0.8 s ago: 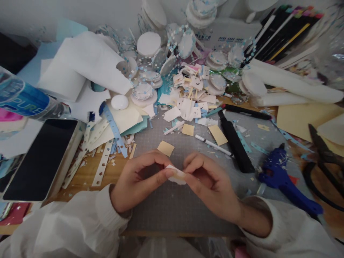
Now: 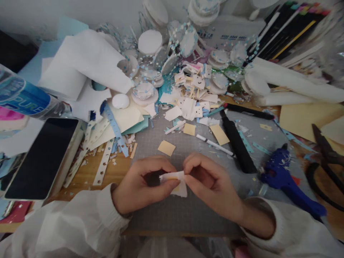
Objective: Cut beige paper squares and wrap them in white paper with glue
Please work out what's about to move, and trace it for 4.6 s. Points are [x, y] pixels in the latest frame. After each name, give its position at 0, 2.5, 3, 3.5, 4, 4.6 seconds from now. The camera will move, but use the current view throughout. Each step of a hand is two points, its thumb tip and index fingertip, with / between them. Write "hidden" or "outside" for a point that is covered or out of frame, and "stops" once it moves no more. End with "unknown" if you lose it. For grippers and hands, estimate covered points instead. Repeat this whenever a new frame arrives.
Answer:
white paper with beige square: [177, 183] [172, 189] stops
blue hot glue gun: [281, 172] outside [241, 207] [238, 211] [233, 210] [236, 207]
left hand: [180, 182]/[179, 184] [173, 235]/[184, 221] [173, 229]/[179, 202] [175, 226]/[178, 202] [176, 224]/[178, 201] [176, 224]/[178, 202]
right hand: [184, 176]/[187, 178] [298, 220]/[307, 229] [231, 207]/[230, 195] [229, 210]/[230, 202] [226, 205]/[230, 200] [230, 205]/[231, 199]

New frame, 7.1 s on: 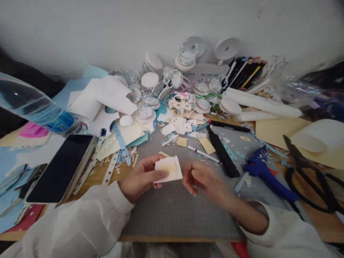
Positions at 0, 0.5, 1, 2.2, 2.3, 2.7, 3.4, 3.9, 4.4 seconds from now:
white paper with beige square: [168, 170] [171, 181] [172, 186] [174, 186] [173, 184] [170, 183] [168, 187] [168, 184] [164, 178]
left hand: [172, 174]/[170, 169] [176, 179]/[171, 179] [175, 186]/[172, 182] [177, 185]/[176, 181] [177, 189]/[175, 182] [181, 189]/[174, 186] [176, 180]/[173, 184] [170, 169]/[168, 172] [168, 163]/[165, 166]
right hand: [188, 173]/[187, 182] [181, 181]/[186, 192] [182, 186]/[181, 196] [176, 200]/[179, 208] [176, 199]/[181, 207] [176, 201]/[182, 206] [174, 199]/[180, 208] [180, 179]/[182, 188] [183, 174]/[180, 182]

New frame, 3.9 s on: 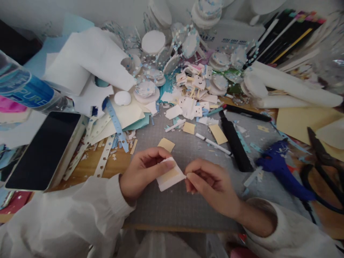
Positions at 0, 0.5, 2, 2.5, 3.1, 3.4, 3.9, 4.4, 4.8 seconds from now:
white paper with beige square: [170, 175] [166, 169] [181, 177] [179, 181] [182, 184] [179, 180] [182, 172] [192, 166] [186, 175]
left hand: [176, 162]/[171, 164] [173, 155]/[169, 157] [175, 166]/[175, 168] [180, 173]/[177, 177] [182, 175]/[179, 181] [178, 170]/[175, 176] [178, 166]/[175, 167] [178, 169]/[178, 171] [182, 177]/[177, 175]
right hand: [187, 174]/[188, 183] [191, 169]/[186, 177] [190, 167]/[190, 170] [188, 171]/[186, 177] [186, 172]/[185, 178] [184, 172]/[184, 173] [185, 173]/[186, 162] [194, 163]/[195, 158] [200, 158]/[190, 159]

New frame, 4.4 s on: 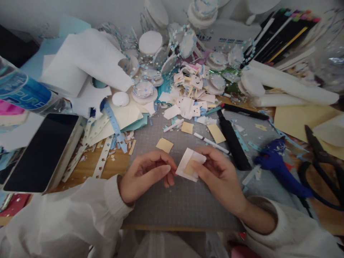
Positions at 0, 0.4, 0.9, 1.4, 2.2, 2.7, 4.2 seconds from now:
white paper with beige square: [190, 166] [184, 174] [171, 190] [165, 189] [167, 192] [170, 191] [170, 191]
blue hot glue gun: [274, 158] [274, 158] [274, 158] [273, 161] [329, 190] [226, 191] [210, 193]
left hand: [175, 169]/[176, 171] [180, 176]/[175, 175] [161, 198]/[166, 184] [152, 216]/[162, 197] [157, 213]/[167, 196] [158, 210]/[168, 194] [159, 208]/[167, 192]
right hand: [192, 163]/[193, 158] [197, 158]/[188, 159] [287, 198]/[280, 173] [277, 179]/[294, 176] [287, 202]/[284, 198] [215, 196]/[217, 190] [209, 194]/[211, 185]

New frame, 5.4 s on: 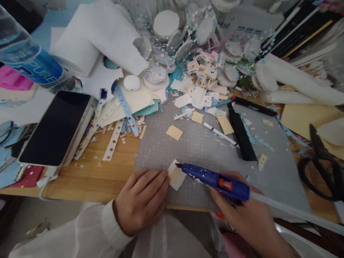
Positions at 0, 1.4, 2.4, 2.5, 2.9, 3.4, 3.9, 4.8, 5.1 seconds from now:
white paper with beige square: [176, 175] [176, 175] [189, 190] [194, 195] [203, 187] [189, 171] [190, 173] [192, 167] [193, 167]
blue hot glue gun: [218, 181] [232, 192] [272, 151] stops
left hand: [165, 193]/[172, 180] [162, 192]/[171, 180] [188, 188]/[182, 184] [200, 194]/[188, 185] [211, 189]/[199, 172] [193, 158]/[183, 159] [189, 162]/[186, 163] [192, 163]/[193, 164] [194, 165]/[196, 167]
right hand: [213, 185]/[215, 180] [227, 198]/[229, 189] [311, 183]/[320, 177] unknown

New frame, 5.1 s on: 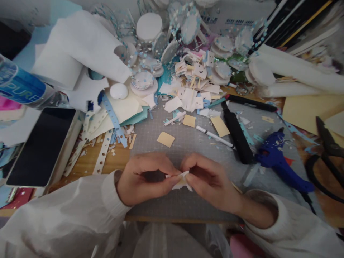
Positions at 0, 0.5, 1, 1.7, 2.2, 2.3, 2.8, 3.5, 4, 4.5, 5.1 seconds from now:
white paper with beige square: [181, 181] [182, 185] [180, 182] [176, 186] [179, 174] [187, 173] [185, 169] [180, 168] [176, 175] [177, 180] [172, 181]
left hand: [181, 180]/[182, 183] [182, 181]/[183, 182] [182, 172]/[177, 173] [181, 174]/[177, 175] [176, 165]/[174, 167] [177, 170]/[175, 171] [175, 170]/[173, 179] [173, 161]/[175, 163] [174, 166]/[178, 166] [171, 188]/[177, 171] [166, 189]/[171, 176]
right hand: [185, 174]/[188, 180] [186, 176]/[195, 187] [188, 178]/[187, 197] [179, 188]/[199, 195] [188, 169]/[192, 174] [191, 165]/[193, 169] [193, 167]/[189, 166] [189, 164]/[192, 167] [256, 183]/[240, 172] [277, 175]/[286, 167] unknown

